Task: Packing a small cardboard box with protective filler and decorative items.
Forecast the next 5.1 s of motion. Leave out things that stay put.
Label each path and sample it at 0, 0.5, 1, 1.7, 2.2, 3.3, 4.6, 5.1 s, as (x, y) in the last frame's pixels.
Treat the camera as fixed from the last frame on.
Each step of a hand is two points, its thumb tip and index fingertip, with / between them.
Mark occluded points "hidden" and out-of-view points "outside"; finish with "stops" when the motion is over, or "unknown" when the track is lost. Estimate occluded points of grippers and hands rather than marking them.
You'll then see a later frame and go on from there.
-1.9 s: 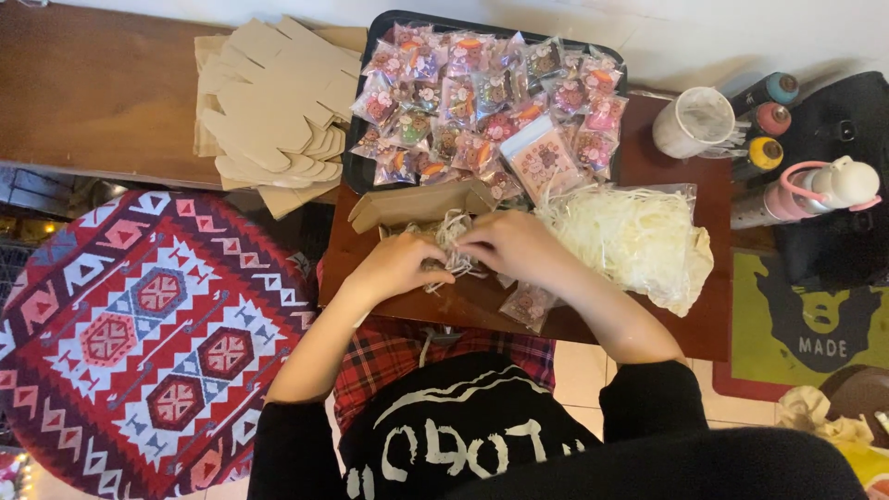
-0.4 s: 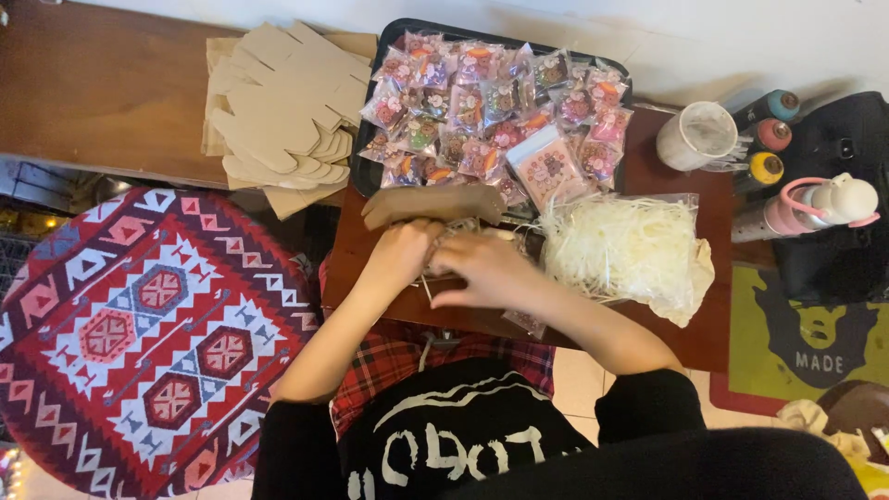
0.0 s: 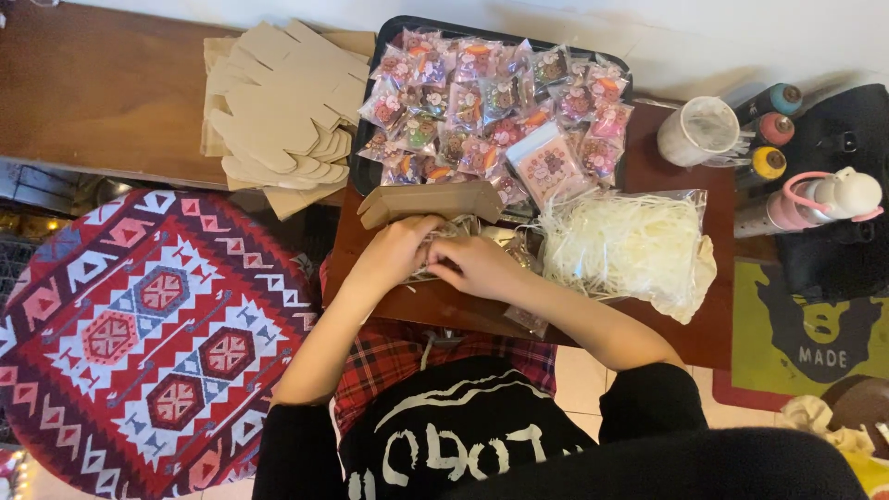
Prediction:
small brown cardboard box: (429, 222) (432, 233) (410, 232) (404, 231) (406, 217) (413, 230) stops
bunch of white shredded paper: (444, 239) (444, 251) (434, 243) (406, 246) (406, 246) (406, 246) (429, 246) (427, 254)
small pink decorated packet: (508, 187) (508, 187) (499, 191) (506, 216) (395, 245) (402, 245) (419, 245) (415, 243)
small dark decorated packet: (518, 250) (518, 250) (518, 250) (518, 250) (518, 250) (501, 254) (441, 237) (437, 235)
left hand: (431, 248)/(441, 222) (438, 283)/(450, 256) (415, 265)/(414, 237) (401, 276)/(382, 246) (373, 245)/(373, 225) (400, 284)/(409, 261) (437, 263)/(432, 221) (437, 266)/(432, 237)
right hand: (431, 274)/(438, 267) (448, 263)/(446, 253) (507, 198)/(516, 188) (515, 231)/(515, 197) (402, 257)/(395, 244) (510, 270)/(495, 238) (452, 257)/(447, 236) (464, 262)/(456, 247)

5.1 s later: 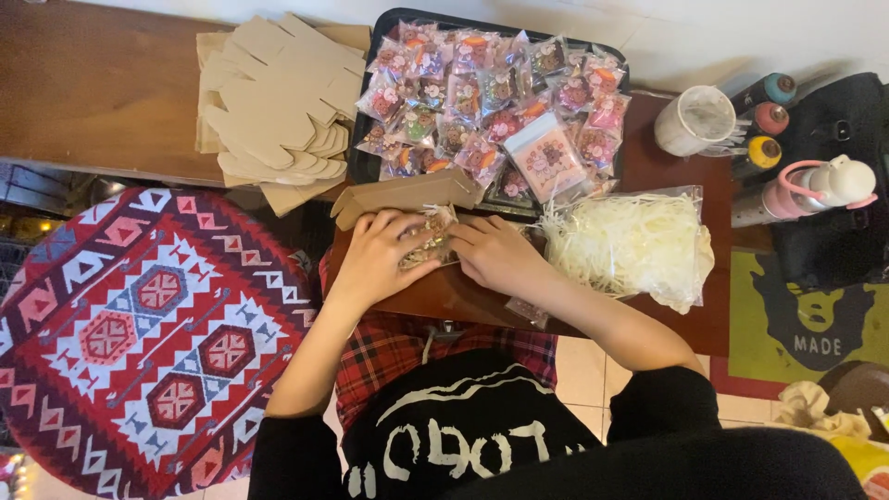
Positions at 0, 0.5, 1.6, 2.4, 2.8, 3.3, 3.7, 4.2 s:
small brown cardboard box: (410, 222) (423, 226) (444, 213) (438, 213) (439, 215) (436, 222) stops
small dark decorated packet: (435, 233) (446, 234) hidden hidden hidden (455, 235) stops
small pink decorated packet: (528, 310) (528, 310) (416, 236) (415, 236) (425, 235) (424, 237) stops
clear bag of shredded paper: (625, 244) (625, 244) (625, 244) (625, 244) (625, 244) (645, 250) (650, 251) (645, 190)
left hand: (435, 264)/(429, 236) (434, 267)/(426, 231) (386, 237)/(385, 223) (407, 238)/(392, 232) (418, 257)/(404, 231) stops
right hand: (462, 259)/(453, 245) (484, 254)/(472, 242) (419, 256)/(414, 232) (421, 247)/(420, 227) (445, 256)/(442, 237) (555, 265)/(535, 235) (576, 233)/(567, 228) (627, 144)/(617, 127)

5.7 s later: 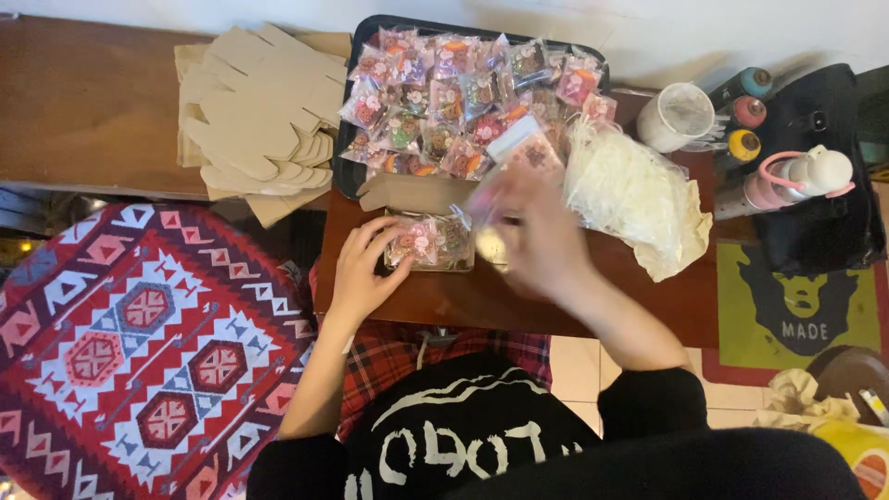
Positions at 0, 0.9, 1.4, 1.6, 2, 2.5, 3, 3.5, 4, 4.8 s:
small brown cardboard box: (422, 226) (426, 226) (427, 225) (428, 226) (430, 225) (423, 236) (423, 235) (428, 240) stops
small pink decorated packet: (493, 199) (447, 242) (451, 238) (451, 238) (451, 238) (445, 248) (444, 247) (444, 247) hidden hidden
left hand: (410, 258)/(402, 231) (410, 255)/(402, 231) (403, 253)/(386, 222) (391, 255)/(376, 247) (418, 251)/(398, 242) (451, 265)/(453, 238) (371, 239)/(328, 209) (380, 244)/(371, 237) (387, 277)/(377, 242) (399, 261)/(379, 226)
right hand: (485, 221)/(483, 211) (448, 260)/(447, 248) (483, 248)/(478, 247) (504, 215)/(510, 212) (484, 220)/(499, 213) (469, 246)/(455, 213) (467, 243)/(454, 214) (468, 240)/(457, 212) (479, 255)/(457, 232) (473, 243)/(456, 216)

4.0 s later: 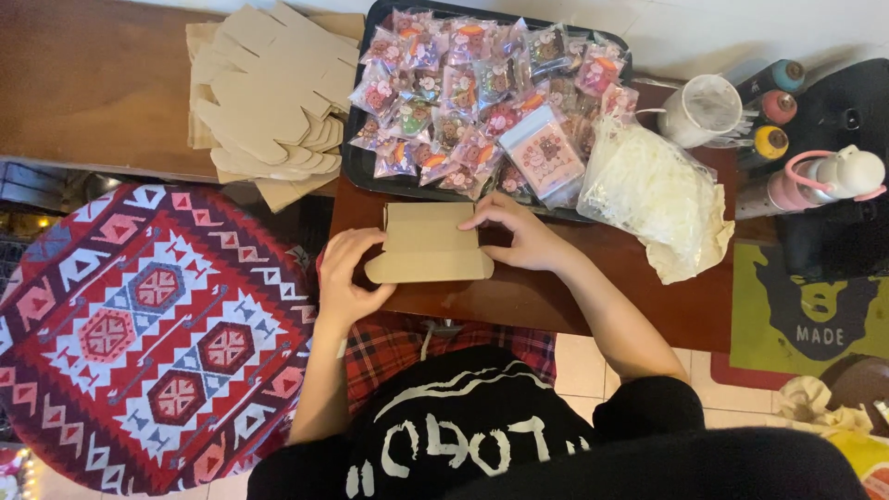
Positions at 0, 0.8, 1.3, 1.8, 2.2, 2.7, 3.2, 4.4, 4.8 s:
small brown cardboard box: (431, 243) (433, 240) (493, 183) (488, 193) (469, 202) (470, 208) (466, 216) (491, 284) (494, 288)
left hand: (391, 272)/(382, 237) (404, 256)/(384, 221) (474, 207)/(442, 134) (460, 206)/(437, 142) (438, 198)/(426, 142) (439, 202)/(424, 174) (430, 200)/(424, 175) (479, 274)/(485, 228) (484, 282)/(495, 236)
right hand: (485, 252)/(464, 229) (480, 240)/(463, 212) (558, 184)/(539, 170) (545, 199)/(554, 162) (518, 219)/(528, 171) (525, 226)/(532, 197) (513, 244)/(525, 208) (506, 240)/(495, 237) (510, 243)/(501, 244)

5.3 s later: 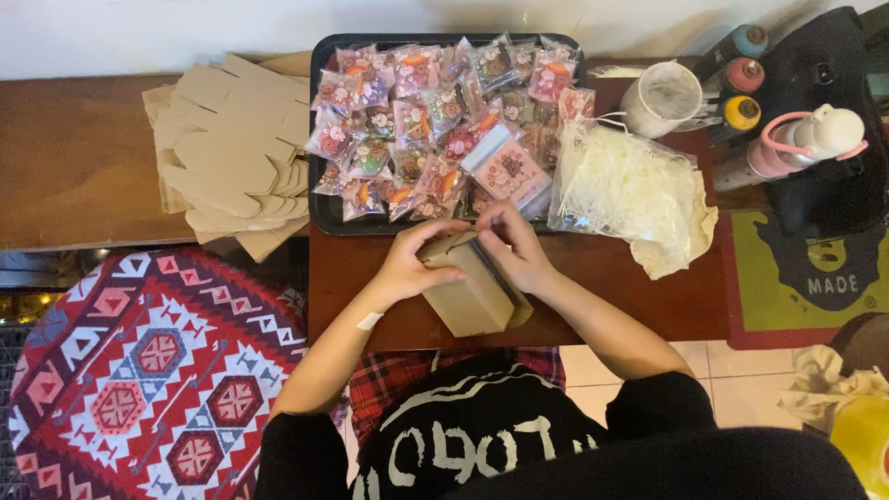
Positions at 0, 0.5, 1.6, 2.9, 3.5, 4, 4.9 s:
small brown cardboard box: (471, 285) (426, 232) (450, 239) (444, 236) (446, 224) (439, 219) (440, 218)
left hand: (464, 277)/(465, 226) (379, 199)/(385, 173) (414, 213)/(409, 191) (424, 224)/(407, 209) (412, 236)/(408, 181) (395, 243)/(379, 165) (416, 219)/(386, 164)
right hand: (481, 235)/(479, 220) (509, 231)/(479, 204) (505, 223)/(482, 203) (470, 241)/(473, 211) (455, 285)/(456, 262) (474, 275)/(489, 201) (471, 258)/(478, 198)

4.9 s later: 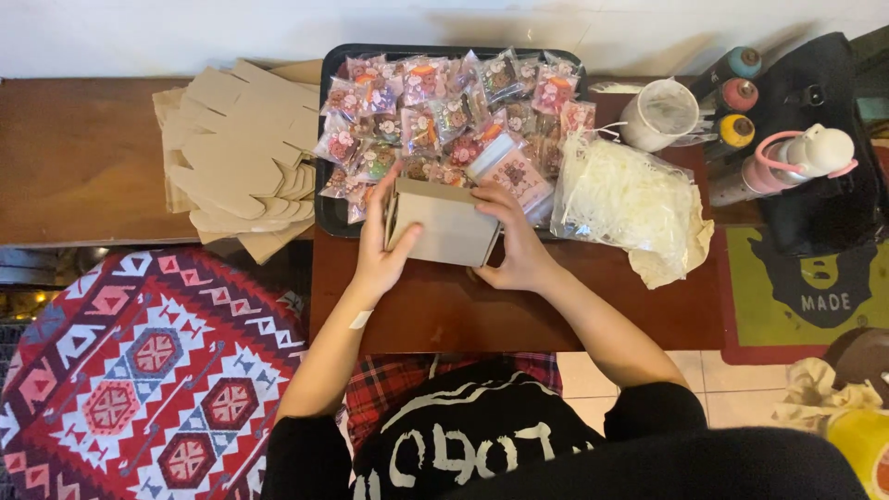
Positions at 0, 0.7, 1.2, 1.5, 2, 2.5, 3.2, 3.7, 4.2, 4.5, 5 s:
small brown cardboard box: (443, 224) (453, 226) (449, 215) (440, 232) (441, 230) (454, 218) (458, 212) (451, 217) (452, 214) (451, 228) (462, 219)
left hand: (420, 225)/(392, 170) (407, 220)/(392, 172) (384, 222)/(389, 170) (364, 205)/(406, 179) (380, 211)/(409, 195) (442, 263)/(406, 176) (453, 257)/(391, 164) (422, 219)/(391, 161) (405, 213)/(434, 191) (419, 226)/(441, 205) (408, 229)/(432, 177)
right hand: (472, 265)/(481, 205) (463, 260)/(509, 182) (463, 256)/(507, 169) (470, 236)/(484, 177) (465, 247)/(483, 175) (473, 259)/(484, 174) (490, 223)/(503, 158) (469, 230)/(491, 173) (470, 241)/(480, 176) (491, 238)/(469, 202) (521, 180)/(496, 180)

